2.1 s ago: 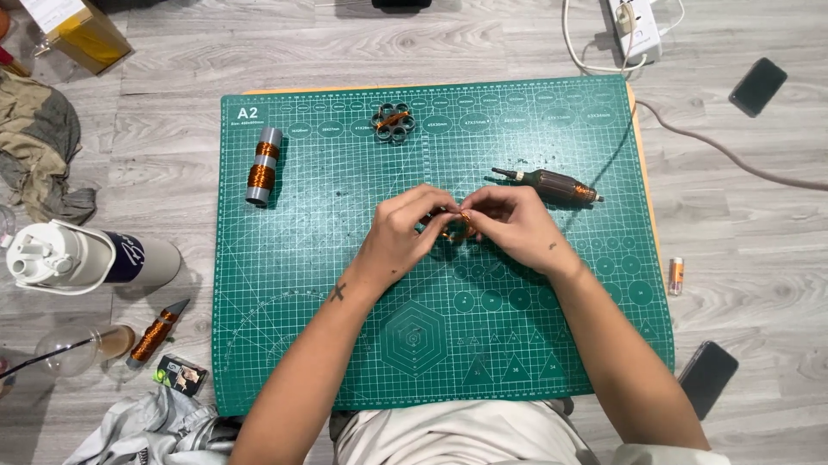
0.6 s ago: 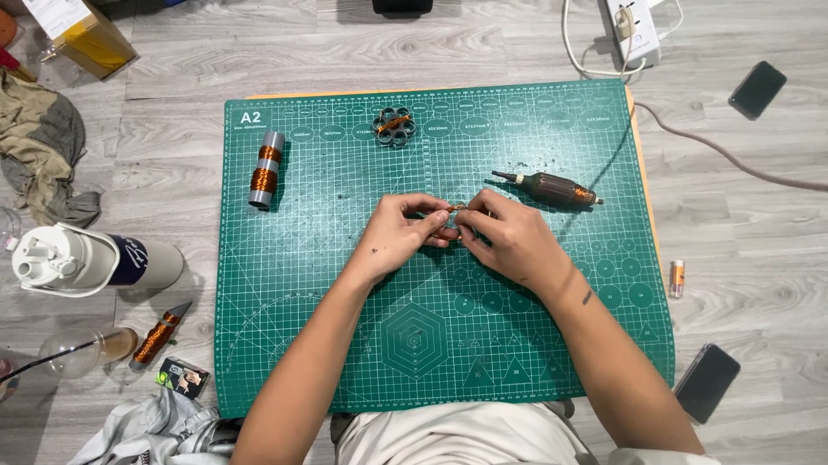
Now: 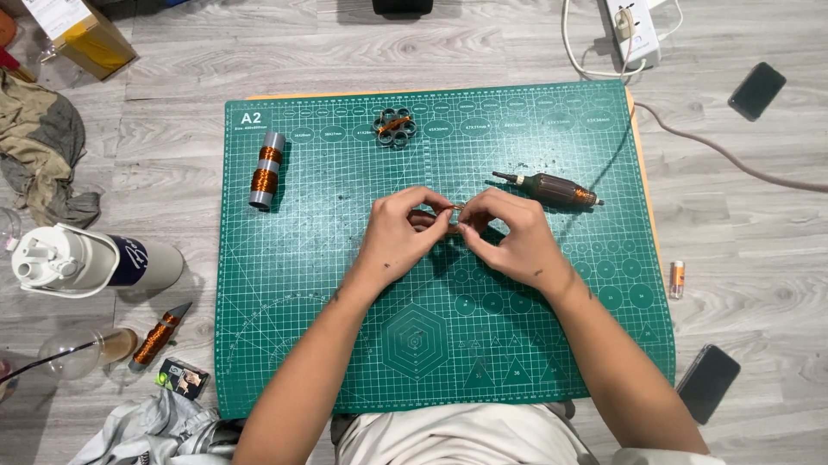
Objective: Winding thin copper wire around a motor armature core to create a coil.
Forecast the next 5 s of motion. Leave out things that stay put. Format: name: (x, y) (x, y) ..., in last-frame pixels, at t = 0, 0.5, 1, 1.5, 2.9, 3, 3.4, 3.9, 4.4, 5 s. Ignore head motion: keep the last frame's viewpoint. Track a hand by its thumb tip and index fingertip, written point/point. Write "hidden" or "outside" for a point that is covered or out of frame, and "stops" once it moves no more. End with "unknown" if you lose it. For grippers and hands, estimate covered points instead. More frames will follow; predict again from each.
left hand: (451, 213)/(453, 203) (455, 213)/(460, 210) (454, 216)/(460, 211) (443, 218)/(453, 211) (448, 212)/(444, 210) (448, 213)/(445, 210) (447, 212)/(447, 196) (449, 215)/(450, 187) (451, 208)/(450, 193) (464, 214)/(468, 207)
right hand: (460, 227)/(457, 218) (468, 217)/(453, 211) (471, 209)/(470, 203) (464, 224)/(462, 221) (455, 228)/(450, 208) (456, 229)/(451, 206) (455, 220)/(448, 205) (462, 211)/(454, 201) (464, 208)/(457, 198) (472, 210)/(464, 199)

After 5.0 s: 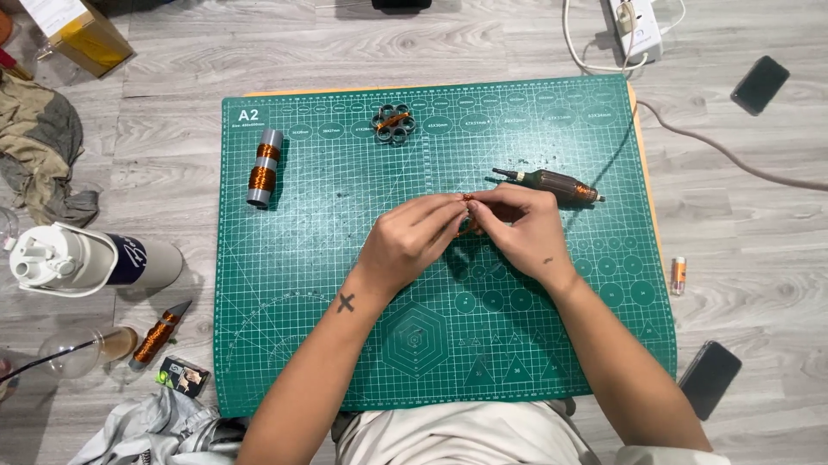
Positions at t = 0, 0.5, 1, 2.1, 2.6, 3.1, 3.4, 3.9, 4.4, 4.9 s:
small copper wire ring: (467, 216) (461, 221) (460, 221) (458, 230) (463, 225) (455, 222) (461, 221) (465, 229) (454, 225) (446, 215)
left hand: (463, 212)/(467, 205) (456, 202)/(457, 199) (456, 212)/(455, 206) (450, 216)/(447, 219) (456, 223)/(468, 207) (450, 216)/(458, 210) (456, 208)/(461, 206) (461, 224)/(462, 208) (447, 214)/(454, 207) (434, 201)/(437, 200)

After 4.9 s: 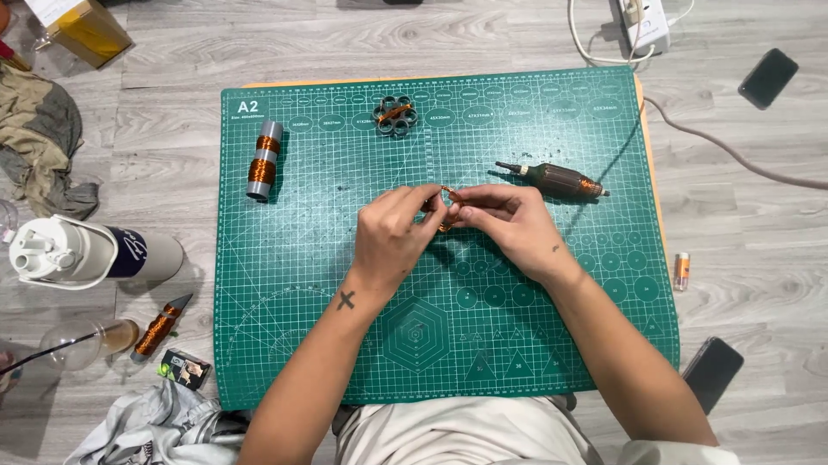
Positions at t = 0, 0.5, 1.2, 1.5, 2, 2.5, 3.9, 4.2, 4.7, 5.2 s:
small copper wire ring: (448, 209) (456, 210) (465, 204) (462, 202) (462, 203) (464, 203) (464, 216) stops
left hand: (436, 195)/(439, 194) (436, 195)/(446, 188) (456, 201)/(461, 178) (470, 224)/(463, 165) (465, 224)/(460, 176) (452, 189)/(462, 212) (458, 204)/(452, 232) (455, 202)/(464, 198) (455, 215)/(463, 210) (448, 203)/(450, 201)
right hand: (463, 213)/(450, 193) (470, 198)/(453, 192) (482, 186)/(470, 201) (479, 185)/(465, 201) (477, 187)/(464, 202) (481, 181)/(465, 194) (474, 196)/(475, 217) (481, 190)/(479, 213) (479, 195)/(480, 221) (472, 199)/(461, 223)

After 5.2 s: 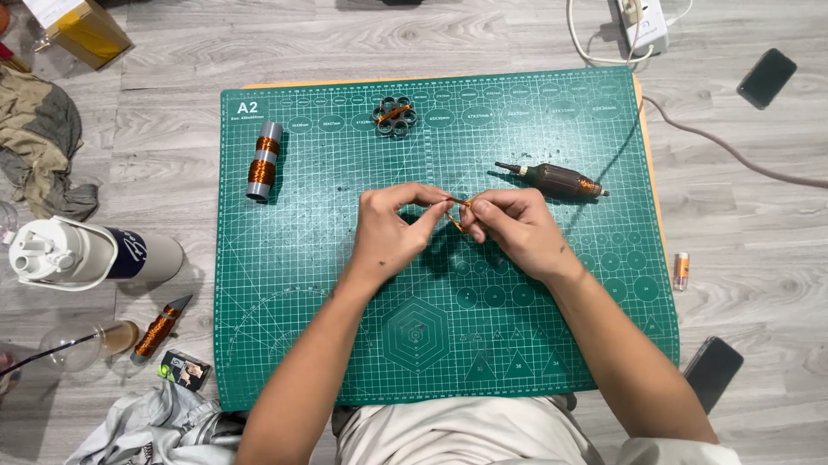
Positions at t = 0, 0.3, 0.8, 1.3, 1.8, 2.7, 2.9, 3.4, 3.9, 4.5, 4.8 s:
small copper wire ring: (462, 214) (447, 208) (462, 208) (468, 215) (457, 209) (477, 238) (475, 246) (459, 206) (463, 228) (460, 208) (460, 208)
left hand: (448, 203)/(449, 202) (435, 194)/(438, 195) (430, 184)/(451, 188) (451, 220)/(466, 229) (446, 202)/(451, 196) (458, 247)/(464, 240) (457, 259)/(461, 249) (449, 191)/(452, 185) (465, 215)/(457, 244) (453, 200)/(464, 213) (451, 198)/(461, 211)
right hand: (471, 199)/(460, 224) (456, 208)/(442, 224) (484, 188)/(473, 207) (482, 190)/(481, 214) (469, 202)/(456, 222) (488, 214)/(486, 245) (486, 222)/(486, 254) (469, 205)/(455, 226) (464, 211)/(459, 241) (468, 208)/(454, 198) (467, 202)/(450, 194)

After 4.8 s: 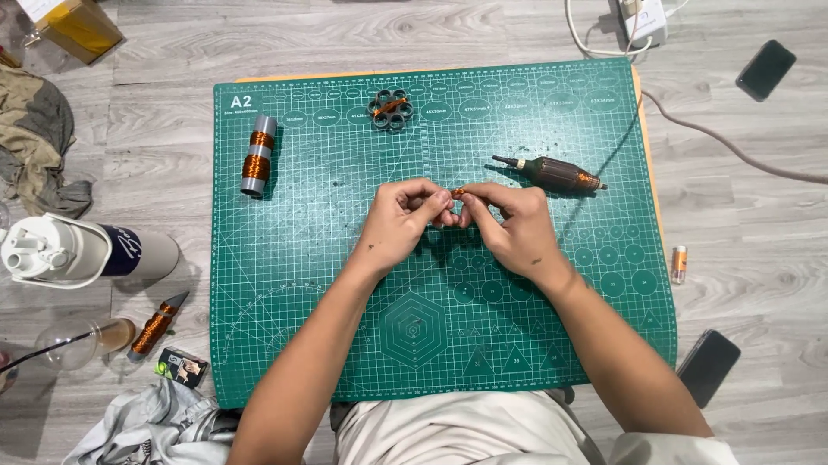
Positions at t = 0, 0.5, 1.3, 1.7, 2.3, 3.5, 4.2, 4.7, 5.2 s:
small copper wire ring: (457, 203) (506, 130) (542, 114) stops
grey tube wound with copper wire: (259, 156) (259, 156) (259, 156) (259, 156) (357, 170) (445, 195) (448, 200) (445, 206) (434, 211)
left hand: (448, 192)/(458, 205) (427, 174)/(433, 159) (503, 232)/(488, 168) (269, 161)/(232, 147) (332, 163)/(345, 161) (436, 171)/(462, 162) (447, 191)/(465, 175) (452, 192)/(466, 189) (444, 186)/(462, 208)
right hand: (464, 196)/(448, 188) (506, 116)/(497, 113) (697, 162)/(580, 105) outside/(425, 454) outside (472, 184)/(473, 167) (464, 201)/(466, 203) (475, 185)/(467, 186) (478, 181)/(464, 187)

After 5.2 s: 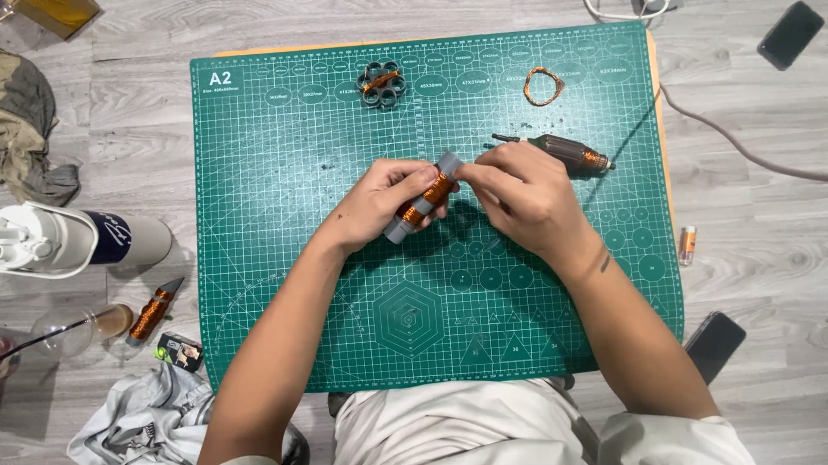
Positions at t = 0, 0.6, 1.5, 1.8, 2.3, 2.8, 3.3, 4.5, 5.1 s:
grey tube wound with copper wire: (423, 199) (415, 193) (410, 190) (392, 175) (385, 168) (336, 135) (443, 154) (512, 147) (489, 167)
left hand: (434, 171)/(455, 193) (423, 158)/(451, 185) (415, 146)/(445, 186) (388, 134)/(425, 169) (380, 138)/(420, 136) (309, 110)/(352, 96) (448, 160)/(441, 141) (434, 163)/(419, 108) (399, 138)/(410, 163)
right hand: (472, 164)/(456, 171) (458, 171)/(446, 171) (444, 177)/(443, 183) (442, 207)/(440, 217) (449, 188)/(443, 191) (481, 166)/(468, 177) (442, 180)/(450, 124) (486, 143)/(485, 127) (471, 181)/(469, 147)

